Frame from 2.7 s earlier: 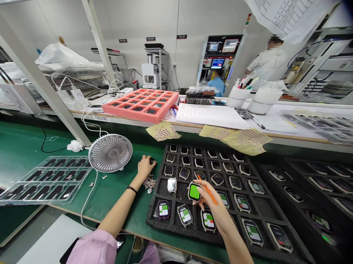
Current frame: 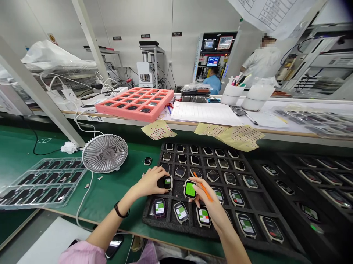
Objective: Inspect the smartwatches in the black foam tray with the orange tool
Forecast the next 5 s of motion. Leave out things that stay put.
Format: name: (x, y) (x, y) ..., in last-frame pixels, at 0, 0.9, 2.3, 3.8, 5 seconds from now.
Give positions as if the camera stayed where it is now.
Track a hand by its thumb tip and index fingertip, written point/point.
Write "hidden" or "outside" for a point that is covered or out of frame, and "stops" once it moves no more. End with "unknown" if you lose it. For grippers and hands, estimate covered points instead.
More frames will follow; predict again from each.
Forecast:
orange stick tool: (203, 187) (203, 187) (202, 195) (230, 217) (206, 195)
silver smartwatch: (190, 189) (189, 187) (192, 198) (186, 192) (188, 187)
silver smartwatch: (167, 183) (175, 182) (187, 199) (181, 193) (183, 189)
left hand: (167, 191)/(170, 178) (176, 180)/(178, 172) (187, 204)/(196, 188) (180, 200)/(187, 181) (182, 194)/(187, 180)
right hand: (194, 184)/(190, 180) (192, 190)/(189, 180) (193, 198)/(185, 185) (229, 203)/(207, 213) (185, 192)/(200, 195)

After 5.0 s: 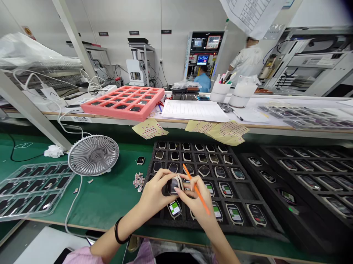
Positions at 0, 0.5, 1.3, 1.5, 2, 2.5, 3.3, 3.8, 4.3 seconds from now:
orange stick tool: (196, 189) (197, 186) (184, 186) (181, 188) (217, 185) (212, 183) (226, 180) (223, 178) (220, 179)
silver smartwatch: (180, 184) (177, 185) (171, 184) (170, 185) (177, 186) stops
silver smartwatch: (174, 186) (167, 185) (158, 182) (157, 183) (156, 182) stops
silver smartwatch: (189, 185) (189, 185) (189, 185) (189, 185) (189, 185) (189, 185) (193, 170) (193, 173) (192, 173)
silver smartwatch: (209, 188) (209, 188) (209, 188) (209, 188) (209, 188) (210, 186) (220, 180) (215, 180) (211, 178)
left hand: (174, 191)/(178, 177) (180, 195)/(178, 172) (162, 189)/(161, 176) (158, 190)/(159, 178) (171, 187)/(168, 181) (184, 189)/(184, 181) (197, 179)/(193, 165) (197, 168)/(196, 168) (198, 171)/(195, 168)
right hand: (176, 189)/(190, 190) (182, 186)/(194, 189) (173, 185)/(182, 189) (175, 184)/(179, 190) (212, 179)/(209, 187) (206, 178)/(203, 181) (215, 179)/(210, 167) (213, 175)/(207, 167) (211, 177)/(206, 165)

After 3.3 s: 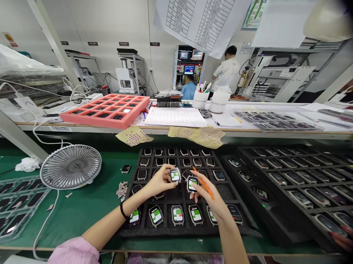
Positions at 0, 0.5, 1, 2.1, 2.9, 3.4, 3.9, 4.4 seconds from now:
orange stick tool: (204, 183) (200, 181) (198, 183) (195, 182) (191, 184) stops
silver smartwatch: (175, 175) (174, 179) (173, 179) (163, 177) (166, 178) stops
silver smartwatch: (193, 184) (189, 184) (184, 183) (182, 182) (179, 182) (180, 183) stops
left hand: (178, 185)/(175, 171) (176, 173)/(178, 174) (177, 176)/(176, 173) (163, 172)/(167, 170) (167, 176)/(170, 171) (167, 177)/(170, 172) (168, 178)/(170, 172) (170, 181)/(171, 174)
right hand: (193, 183)/(190, 172) (191, 179)/(187, 171) (189, 182)/(186, 170) (187, 180)/(182, 170) (182, 185)/(180, 170) (184, 183)/(181, 170) (184, 183)/(182, 171) (181, 187)/(180, 172)

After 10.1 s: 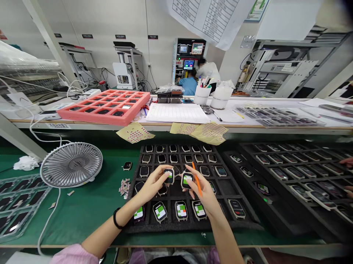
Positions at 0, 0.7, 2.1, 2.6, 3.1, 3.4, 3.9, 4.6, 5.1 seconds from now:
orange stick tool: (197, 179) (184, 184) (193, 182) (212, 199) (215, 200) (214, 202) (211, 206) (208, 191) (198, 188)
silver smartwatch: (168, 176) (171, 188) (174, 192) (172, 186) (173, 187) (173, 187) (173, 187) (173, 186) hidden
silver smartwatch: (187, 180) (177, 185) (180, 191) (177, 185) (178, 186) (178, 186) (178, 186) (179, 185) (180, 189)
left hand: (171, 172)/(173, 169) (174, 191)/(181, 178) (178, 198)/(181, 181) (178, 195)/(177, 177) (178, 196)/(178, 177) (178, 196)/(178, 177) (178, 197)/(179, 177) (176, 192)/(179, 176) (182, 199)/(181, 179)
right hand: (186, 178)/(185, 165) (176, 183)/(176, 169) (187, 182)/(180, 171) (214, 187)/(196, 204) (216, 187)/(200, 207) (213, 188)/(198, 208) (211, 190)/(194, 212) (195, 185)/(196, 191) (183, 186)/(195, 190)

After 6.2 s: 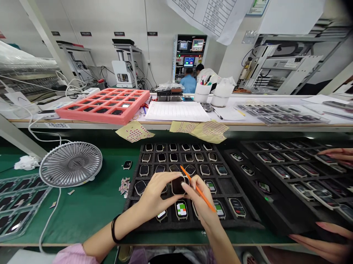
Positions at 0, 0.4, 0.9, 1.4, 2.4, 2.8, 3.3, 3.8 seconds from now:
orange stick tool: (197, 188) (204, 187) (220, 185) (216, 185) (211, 177) (214, 177) (214, 180) (210, 175)
silver smartwatch: hidden (169, 178) (176, 187) stops
silver smartwatch: (178, 186) (189, 183) (192, 187) stops
silver smartwatch: (210, 186) (210, 186) (210, 186) (200, 183) (201, 184) (206, 184) (207, 185) (198, 178)
purple smartwatch: hidden hidden hidden (139, 213) (140, 213) (138, 200) (164, 177) (170, 178)
left hand: (179, 194)/(181, 176) (171, 184)/(170, 169) (171, 193)/(170, 182) (146, 214)/(143, 205) (137, 223)/(144, 202) (139, 207)/(143, 189) (165, 182)/(167, 169) (171, 176)/(174, 171)
right hand: (185, 183)/(196, 190) (192, 179)/(201, 188) (211, 176)/(214, 186) (210, 176)/(204, 181) (203, 181)/(206, 180) (208, 179)/(211, 180) (208, 177)/(213, 182) (201, 173)/(209, 179)

